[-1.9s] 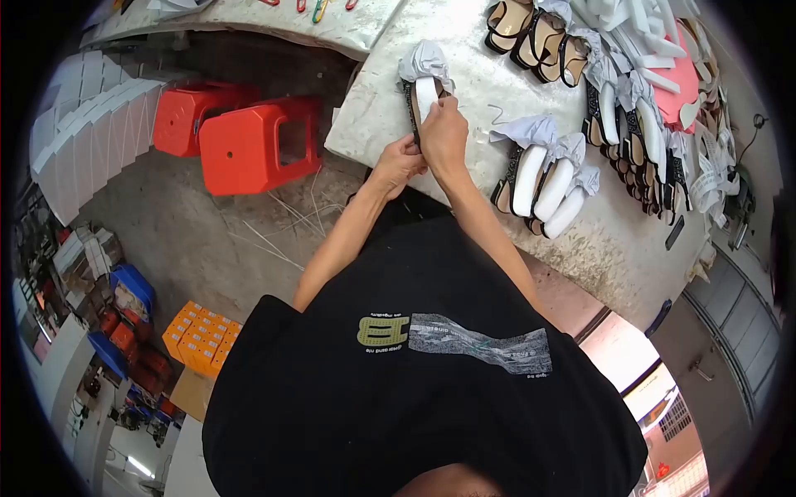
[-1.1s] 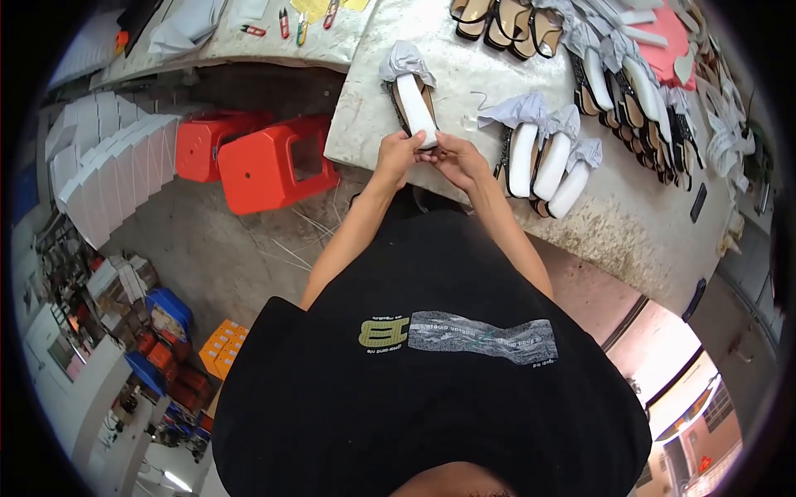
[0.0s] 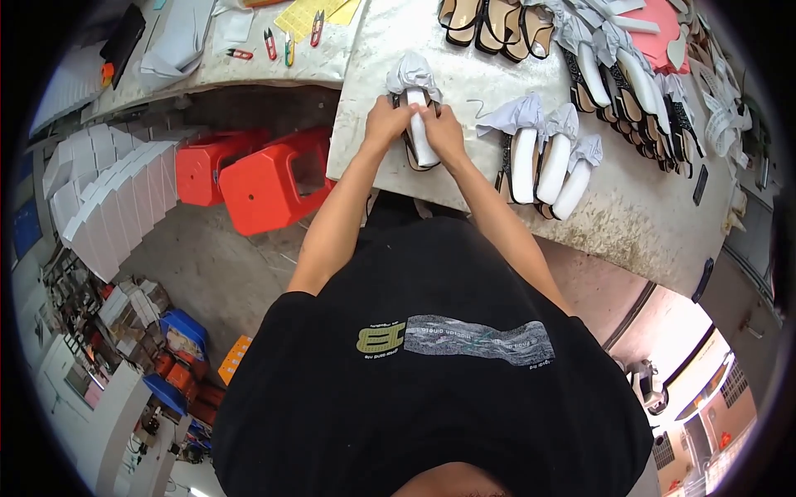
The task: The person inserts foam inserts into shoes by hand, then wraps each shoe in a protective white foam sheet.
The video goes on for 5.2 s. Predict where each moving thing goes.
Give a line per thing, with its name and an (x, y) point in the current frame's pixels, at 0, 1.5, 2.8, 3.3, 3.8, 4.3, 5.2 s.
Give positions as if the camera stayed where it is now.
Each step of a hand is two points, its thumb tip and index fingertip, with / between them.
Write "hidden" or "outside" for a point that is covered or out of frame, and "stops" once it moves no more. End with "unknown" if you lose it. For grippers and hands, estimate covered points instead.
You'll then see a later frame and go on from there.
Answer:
black slingback sandal with tissue-wrapped toe: (417, 112) hidden (556, 172) stops
black slingback sandal with tissue-wrapped toe: (537, 27) (540, 25) (479, 105) (480, 149) (485, 142) (498, 153) (491, 133)
black slingback sandal with tissue-wrapped toe: (498, 21) (506, 10) (430, 89) stops
black slingback sandal with tissue-wrapped toe: (460, 15) outside (388, 92) stops
white foam insert: (420, 128) hidden hidden (564, 187) stops
white foam insert: hidden hidden (571, 65) (488, 248) (485, 242) (518, 242) (496, 139)
left hand: (411, 104)/(395, 110) (512, 15)/(479, 5) (484, 176)/(482, 159) (486, 124)/(506, 101) (491, 115)/(505, 100) (504, 114)/(514, 90) (497, 192)/(495, 183)
right hand: (420, 108)/(431, 118) (538, 44)/(542, 41) (565, 104)/(581, 85) (514, 274)/(506, 249) (506, 275)/(503, 252) (519, 279)/(532, 252) (494, 155)/(505, 149)

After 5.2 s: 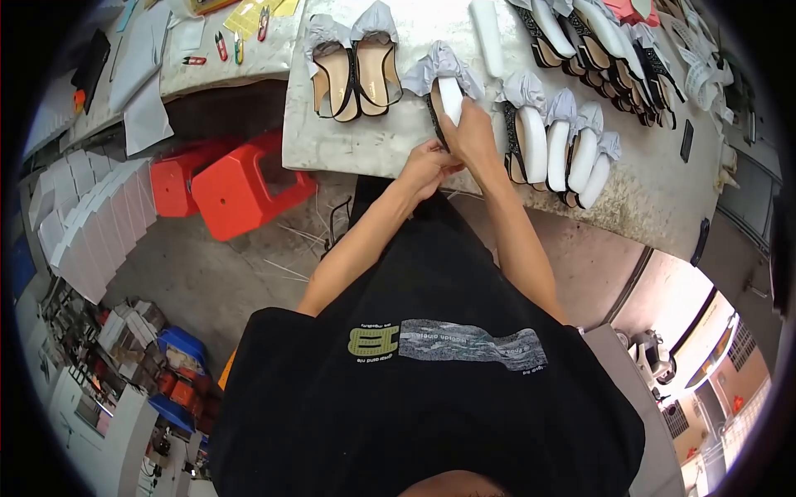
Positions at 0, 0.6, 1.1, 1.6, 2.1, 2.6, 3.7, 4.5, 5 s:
black slingback sandal with tissue-wrapped toe: (445, 97) (448, 98) (460, 100) stops
black slingback sandal with tissue-wrapped toe: (374, 65) (374, 65) (374, 65) (374, 65) (374, 65) (379, 58) (407, 97) (408, 89) (399, 89)
white foam insert: (451, 103) (450, 110) (461, 114) (464, 119) stops
white foam insert: (488, 36) (488, 36) (488, 36) (488, 36) (488, 36) (485, 16) (440, 250) (484, 155) (414, 93)
left hand: (458, 157)/(454, 147) (455, 150)/(454, 150) (457, 143)/(451, 149) (458, 146)/(449, 153) (460, 150)/(447, 151) (397, 102)/(371, 97) (404, 65)/(410, 39) (419, 128)/(411, 130) (410, 134)/(407, 132)
right hand: (449, 117)/(461, 111) (463, 119)/(467, 110) (470, 148)/(459, 148) (475, 150)/(466, 152) (475, 154)/(473, 157) (486, 28)/(492, 13) (444, 267)/(424, 233) (472, 182)/(496, 149) (413, 113)/(427, 107)

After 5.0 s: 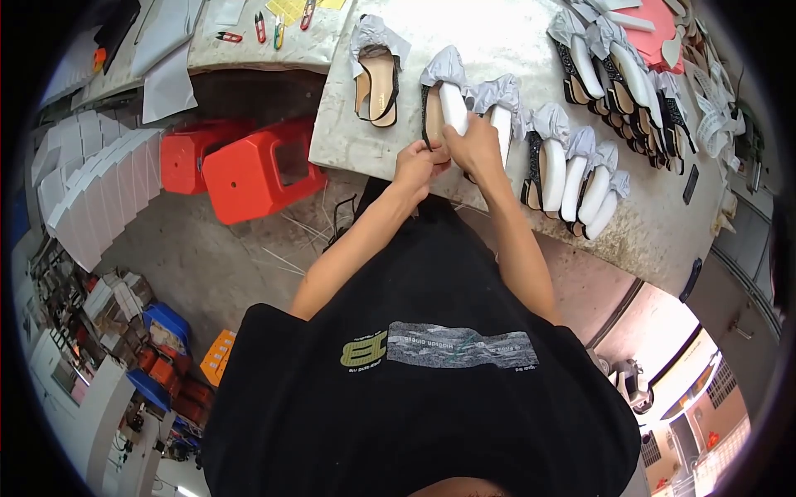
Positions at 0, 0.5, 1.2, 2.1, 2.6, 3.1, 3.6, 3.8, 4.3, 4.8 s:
black slingback sandal with tissue-wrapped toe: (442, 106) (442, 100) (444, 104) (454, 115) stops
white foam insert: (455, 112) (447, 106) (442, 119) (449, 128) stops
white foam insert: hidden hidden hidden hidden outside outside (444, 79) (447, 134) (354, 66) (351, 58)
left hand: (443, 150)/(440, 147) (439, 158)/(438, 150) (440, 149)/(435, 153) (444, 141)/(429, 151) (445, 117)/(425, 123) (360, 109)/(351, 94) (453, 112)/(447, 107) (440, 155)/(437, 138) (380, 103)/(385, 105) (382, 116)/(385, 113)
right hand: (452, 131)/(464, 127) (439, 113)/(455, 103) (461, 145)/(470, 133) (456, 167)/(454, 166) (482, 91)/(495, 75) outside (432, 159)/(452, 96) (444, 170)/(469, 120) (379, 104)/(393, 86) (369, 87)/(385, 83)

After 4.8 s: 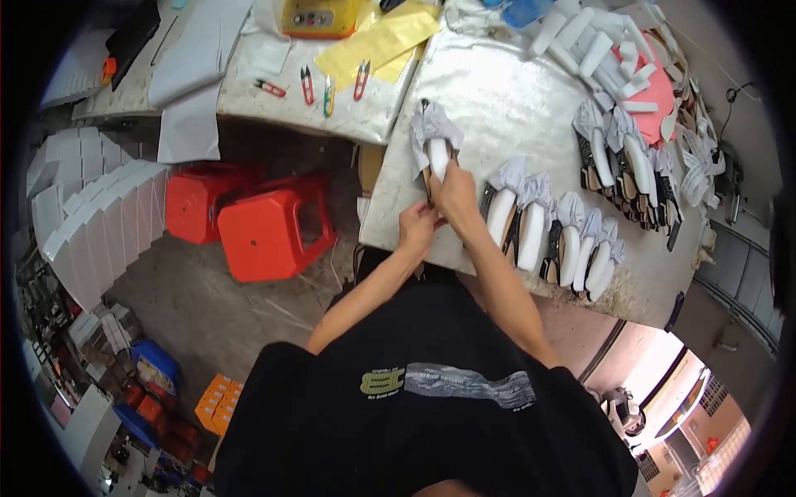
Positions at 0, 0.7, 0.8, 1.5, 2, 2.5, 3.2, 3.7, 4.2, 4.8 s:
black slingback sandal with tissue-wrapped toe: (437, 155) (433, 152) (435, 154) (440, 157) (448, 156) (448, 168) (444, 164) (448, 169) (449, 171) (463, 195)
white foam insert: (438, 164) (447, 160) (445, 161) (458, 178) (457, 176) (458, 188) (448, 177) (452, 187) (452, 190) (463, 212)
left hand: (439, 208)/(438, 204) (434, 215)/(438, 206) (434, 216)/(438, 207) (438, 201)/(444, 202) (435, 196)/(433, 205) (444, 194)/(438, 208) (438, 168)/(428, 181) (456, 145)/(432, 115) (465, 145)/(435, 114) (484, 176)/(466, 141)
right hand: (434, 183)/(446, 178) (431, 168)/(449, 151) (430, 171)/(447, 151) (446, 204)/(439, 199) (441, 205)/(435, 206) (463, 201)/(470, 200) (442, 197)/(456, 172) (436, 222)/(463, 202) (449, 211)/(457, 205) (494, 253)/(512, 235)

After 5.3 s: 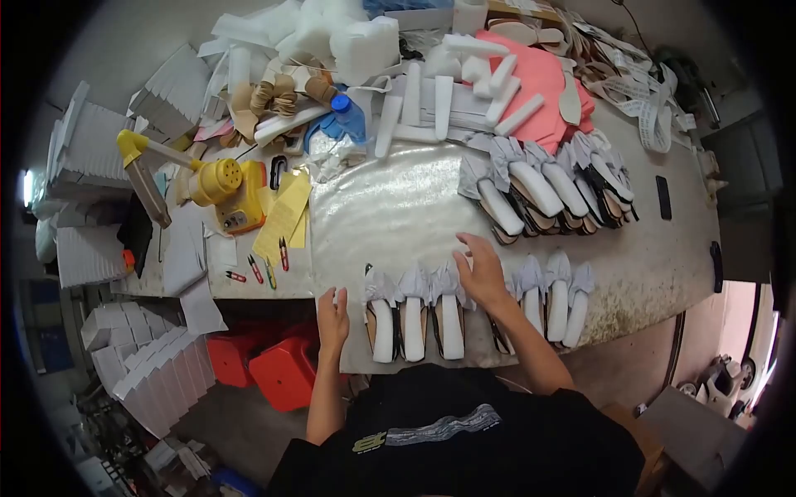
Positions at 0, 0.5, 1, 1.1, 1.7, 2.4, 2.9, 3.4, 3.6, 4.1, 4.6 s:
bunch of white foam sheets: (290, 122) (290, 122) (290, 122) (290, 122) (290, 122) (284, 115) (274, 139) (284, 135) (275, 111) (150, 144) (327, 351)
stack of grey tissue paper: (454, 112) (459, 112) (451, 86) (457, 80) (440, 104) (447, 106) stops
left hand: (344, 295)/(334, 288) (337, 238)/(337, 247) (335, 237)/(337, 246) (335, 235)/(336, 245) (332, 235)/(333, 245) (286, 111)/(287, 109) (281, 149)/(283, 133) (293, 135)/(295, 127) (275, 106)/(274, 103) (89, 165)/(97, 147) (261, 352)/(266, 328)
right hand: (461, 256)/(459, 235) (463, 94)/(458, 89) (447, 71)/(444, 59) (448, 67)/(447, 58) (443, 77)/(441, 74) (386, 275)/(379, 270) (375, 291)/(368, 284) (395, 295)/(392, 286) (402, 297)/(399, 288) (361, 292)/(366, 261) (388, 311)/(359, 301)

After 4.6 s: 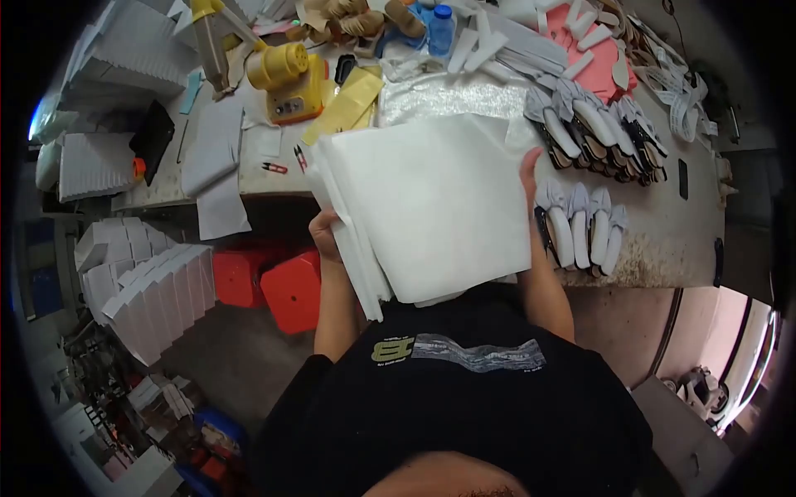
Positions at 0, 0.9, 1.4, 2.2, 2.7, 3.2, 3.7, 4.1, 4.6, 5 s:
bunch of white foam sheets: (425, 209) (665, 322) (657, 265) (664, 257) (673, 259) (644, 269) (652, 248) (637, 269) (575, 287) (617, 228)
black slingback sandal with tissue-wrapped toe: (609, 123) (609, 123) (609, 123) (609, 123) (609, 123) (609, 123) (609, 123) (609, 123) (629, 127) (679, 179)
left hand: (334, 212)/(346, 185) (641, 325)/(640, 291) (674, 243)/(672, 246) (670, 261)/(675, 237) (687, 261)/(685, 245) (660, 271)/(651, 260) (669, 254)/(662, 242) (672, 313)/(658, 297) (594, 293)/(577, 279) (634, 229)/(632, 215)
right hand: (524, 151)/(484, 148) (694, 334)/(706, 302) (689, 283)/(694, 265) (697, 275)/(700, 274) (695, 248)/(696, 249) (673, 190)/(689, 184) (681, 193)/(694, 192) (670, 212)/(677, 188) (646, 155)/(667, 146) (708, 245)/(724, 221)

